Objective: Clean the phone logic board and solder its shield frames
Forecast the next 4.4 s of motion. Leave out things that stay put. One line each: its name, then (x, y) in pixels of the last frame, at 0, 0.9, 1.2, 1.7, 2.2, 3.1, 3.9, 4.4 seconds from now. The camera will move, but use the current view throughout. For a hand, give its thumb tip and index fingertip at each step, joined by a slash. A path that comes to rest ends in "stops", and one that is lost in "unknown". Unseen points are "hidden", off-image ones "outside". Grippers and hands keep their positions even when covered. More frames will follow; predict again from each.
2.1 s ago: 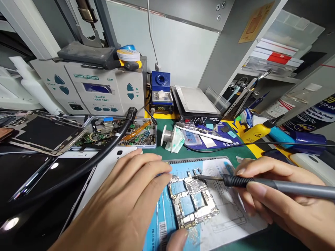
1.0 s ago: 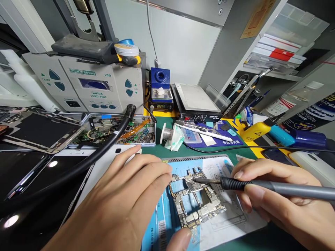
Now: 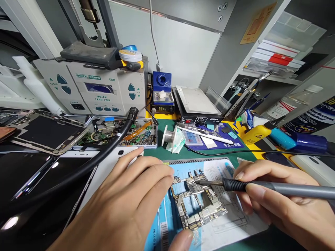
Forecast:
left hand: (174, 207)/(178, 190) (170, 211)/(181, 184) (170, 214)/(178, 189) (170, 213)/(177, 189) (170, 211)/(178, 190) (171, 209)/(180, 184) (170, 211)/(178, 189) (170, 212)/(180, 188)
right hand: (239, 182)/(239, 185) (238, 179)/(240, 189) (240, 182)/(240, 188) (238, 181)/(239, 189) (238, 182)/(239, 189) (239, 181)/(240, 187) (241, 182)/(243, 191) (238, 180)/(239, 188)

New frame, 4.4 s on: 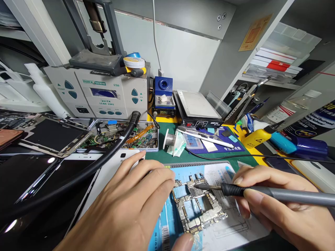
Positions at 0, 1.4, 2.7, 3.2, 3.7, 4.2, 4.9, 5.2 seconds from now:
grey soldering iron: (267, 194) (268, 193) (271, 171) (275, 168) (274, 172) stops
left hand: (172, 215)/(181, 192) (173, 214)/(180, 191) (181, 212)/(177, 180) (181, 219)/(180, 183) (178, 219)/(182, 187) (172, 217)/(181, 187) (175, 221)/(179, 187) (182, 222)/(183, 186)
right hand: (238, 184)/(239, 192) (239, 186)/(242, 194) (249, 165)/(243, 176) (248, 165)/(247, 179) (245, 168)/(243, 182) (243, 170)/(241, 182) stops

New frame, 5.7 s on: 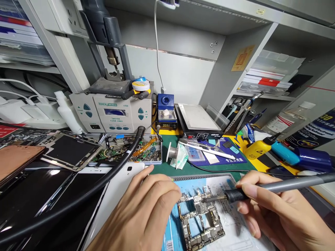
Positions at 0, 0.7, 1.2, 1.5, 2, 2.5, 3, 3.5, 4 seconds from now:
grey soldering iron: (266, 188) (269, 189) (269, 189) (270, 189) (270, 188) (272, 188) (275, 189) (278, 191) (279, 193)
left hand: (184, 236)/(183, 197) (180, 245)/(185, 195) unknown
right hand: (243, 186)/(243, 202) (242, 183)/(243, 202) (241, 183)/(244, 201) (241, 182)/(243, 201) (240, 181)/(244, 201) (240, 178)/(249, 201) (242, 177)/(254, 202) (245, 178)/(256, 203) (246, 181)/(254, 203)

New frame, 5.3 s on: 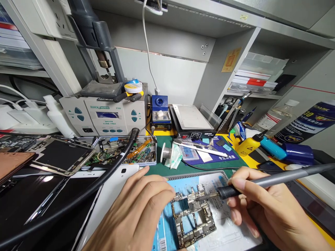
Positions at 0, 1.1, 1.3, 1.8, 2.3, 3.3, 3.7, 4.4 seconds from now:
grey soldering iron: (259, 183) (255, 175) (253, 183) (254, 195) (254, 198) (255, 201) (256, 194) (248, 187)
left hand: (172, 232)/(177, 197) (168, 223)/(175, 196) (172, 223)/(176, 197) (171, 224)/(175, 202) (170, 222)/(174, 199) (170, 225)/(178, 198) (169, 224)/(176, 200) (171, 222)/(178, 198)
right hand: (233, 174)/(237, 195) (228, 168)/(232, 185) (229, 179)/(226, 187) (228, 192)/(226, 195) (227, 197)/(227, 199) (228, 199)/(229, 201) (232, 191)/(231, 194) (226, 186)/(227, 197)

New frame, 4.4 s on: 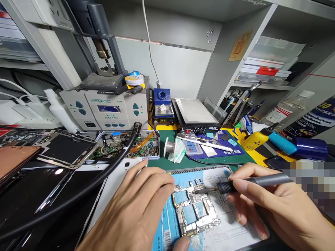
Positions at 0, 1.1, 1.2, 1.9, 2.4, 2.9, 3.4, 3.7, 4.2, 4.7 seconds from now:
grey soldering iron: (256, 182) (258, 181) (259, 182) (265, 179) (269, 181) (269, 182) (269, 183) (270, 181) (273, 173) (268, 170)
left hand: (175, 215)/(182, 191) (176, 214)/(182, 194) (176, 214)/(181, 194) (178, 218)/(180, 190) (177, 221)/(179, 191) (178, 223)/(180, 188) (175, 215)/(180, 188) (175, 216)/(181, 189) (177, 218)/(180, 187) (172, 218)/(178, 191)
right hand: (232, 180)/(232, 192) (230, 172)/(236, 193) (231, 173)/(238, 193) (237, 170)/(246, 191) (240, 176)/(246, 191) (240, 181)/(242, 190) (239, 180)/(239, 186) (241, 178)/(239, 184) (245, 171)/(245, 182) (244, 162)/(242, 175)

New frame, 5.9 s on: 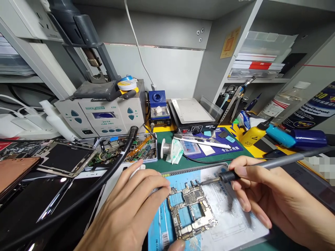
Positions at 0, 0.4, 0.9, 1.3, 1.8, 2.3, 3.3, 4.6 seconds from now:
grey soldering iron: (261, 166) (261, 176) (259, 200) (257, 202) (257, 205) (259, 204) (260, 208) (259, 209)
right hand: (236, 164)/(234, 176) (235, 171)/(236, 183) (233, 198)/(233, 197) (229, 197)/(231, 196) (232, 197)/(232, 200) (231, 198)/(235, 201) (232, 204)/(234, 205) (232, 204)/(235, 208)

